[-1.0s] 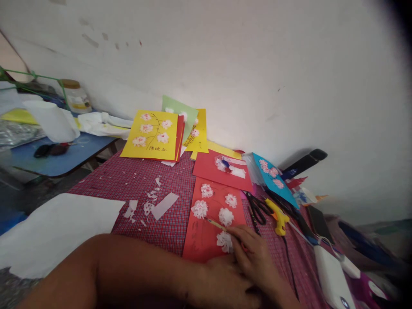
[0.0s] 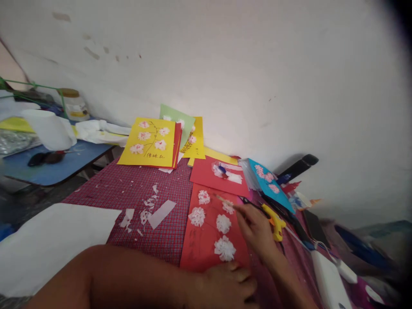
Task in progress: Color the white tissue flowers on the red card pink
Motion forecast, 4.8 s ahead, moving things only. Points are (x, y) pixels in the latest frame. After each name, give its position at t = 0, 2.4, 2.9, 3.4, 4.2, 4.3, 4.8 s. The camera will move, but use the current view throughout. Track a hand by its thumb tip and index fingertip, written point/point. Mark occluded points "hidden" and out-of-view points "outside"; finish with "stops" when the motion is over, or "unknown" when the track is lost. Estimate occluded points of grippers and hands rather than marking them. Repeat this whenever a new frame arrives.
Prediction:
thin wooden paint stick: (225, 202) (207, 223) (208, 228) (208, 231) (211, 221) (212, 218) (212, 214)
right hand: (238, 214)/(231, 209) (221, 234)/(210, 225) (225, 240)/(213, 231) (226, 243)/(214, 234) (224, 229)/(214, 223) (224, 226)/(215, 220) (225, 220)/(216, 218)

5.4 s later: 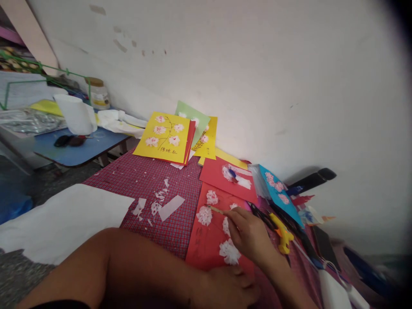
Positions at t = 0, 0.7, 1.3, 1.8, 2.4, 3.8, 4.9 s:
thin wooden paint stick: (219, 211) (219, 212) (245, 184) (244, 186) (224, 210) (225, 213) (228, 215)
left hand: outside outside (249, 307)/(253, 293) outside/(254, 307) outside outside outside
right hand: (231, 220)/(221, 215) (234, 221)/(222, 216) (253, 190)/(247, 187) (252, 194)/(246, 191) (238, 219)/(231, 216) (238, 221)/(229, 217) (241, 226)/(232, 222)

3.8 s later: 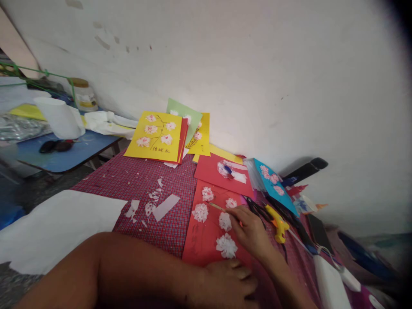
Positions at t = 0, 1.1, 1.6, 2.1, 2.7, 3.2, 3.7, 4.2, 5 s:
thin wooden paint stick: (220, 209) (223, 210) (213, 219) (216, 215) (216, 221) (215, 221) (217, 225) (218, 224) (239, 198)
right hand: (233, 215)/(225, 213) (236, 220)/(227, 217) (225, 228)/(216, 222) (229, 226)/(222, 220) (230, 232)/(220, 226) (229, 232)/(219, 226) (233, 237)/(223, 231) (233, 236)/(223, 229) (249, 208)/(243, 204)

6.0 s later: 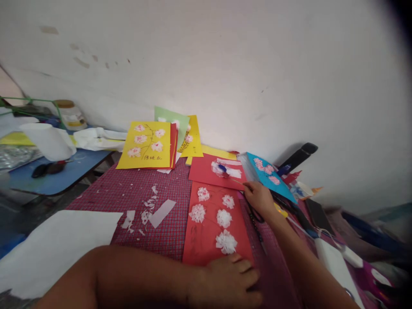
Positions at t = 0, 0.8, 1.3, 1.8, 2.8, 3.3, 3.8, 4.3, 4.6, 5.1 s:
thin wooden paint stick: (237, 181) (213, 222) (218, 219) (218, 224) (211, 211) (209, 210) (209, 209) (208, 213) (208, 214) (239, 187)
left hand: (254, 308)/(256, 296) outside/(262, 296) outside/(261, 296) outside/(263, 296) outside/(258, 295) outside/(258, 296) outside/(259, 297) outside/(257, 297) outside/(258, 296) (253, 307)/(257, 291)
right hand: (246, 188)/(241, 186) (229, 231)/(219, 226) (232, 229)/(224, 224) (233, 234)/(224, 229) (230, 216)/(218, 215) (227, 212)/(217, 215) (228, 212)/(221, 217) (222, 214)/(222, 220) (223, 215)/(222, 221) (252, 193)/(244, 192)

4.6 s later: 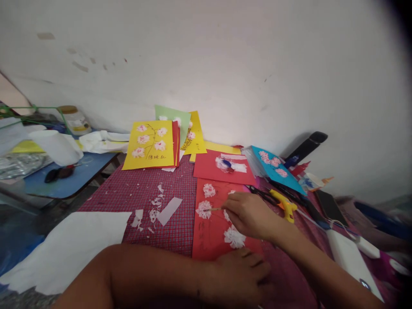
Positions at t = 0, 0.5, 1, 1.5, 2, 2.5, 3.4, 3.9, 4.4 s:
thin wooden paint stick: (215, 209) (245, 181) (242, 170) (241, 170) (256, 189) (247, 220) (246, 218) (250, 217) (249, 220)
left hand: (263, 305)/(270, 289) (265, 299)/(269, 284) (269, 294)/(267, 272) (267, 293)/(269, 277) (264, 306)/(270, 283) outside/(271, 289) stops
right hand: (230, 210)/(230, 216) (260, 187)/(251, 186) (251, 176)/(245, 174) (249, 176)/(244, 175) (268, 198)/(260, 194) (264, 233)/(255, 228) (263, 228)/(254, 224) (265, 228)/(257, 224) (265, 232)/(256, 227)

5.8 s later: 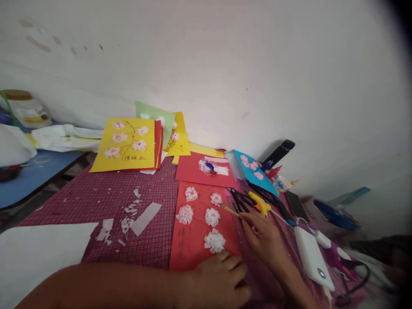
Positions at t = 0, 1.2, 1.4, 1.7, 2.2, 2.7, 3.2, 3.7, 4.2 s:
thin wooden paint stick: (230, 210) (225, 186) (226, 208) (225, 214) (222, 218) (223, 215) (222, 223) (221, 226) (223, 222)
left hand: (243, 300)/(244, 287) (242, 298)/(245, 288) (242, 303)/(243, 289) (238, 308)/(244, 288) (237, 308)/(244, 289) stops
right hand: (245, 219)/(238, 216) (236, 191)/(231, 189) (238, 212)/(232, 213) (238, 218)/(231, 218) (235, 222)/(227, 223) (236, 223)/(228, 222) (236, 229)/(227, 227) (238, 232)/(228, 230) (239, 229)/(230, 227)

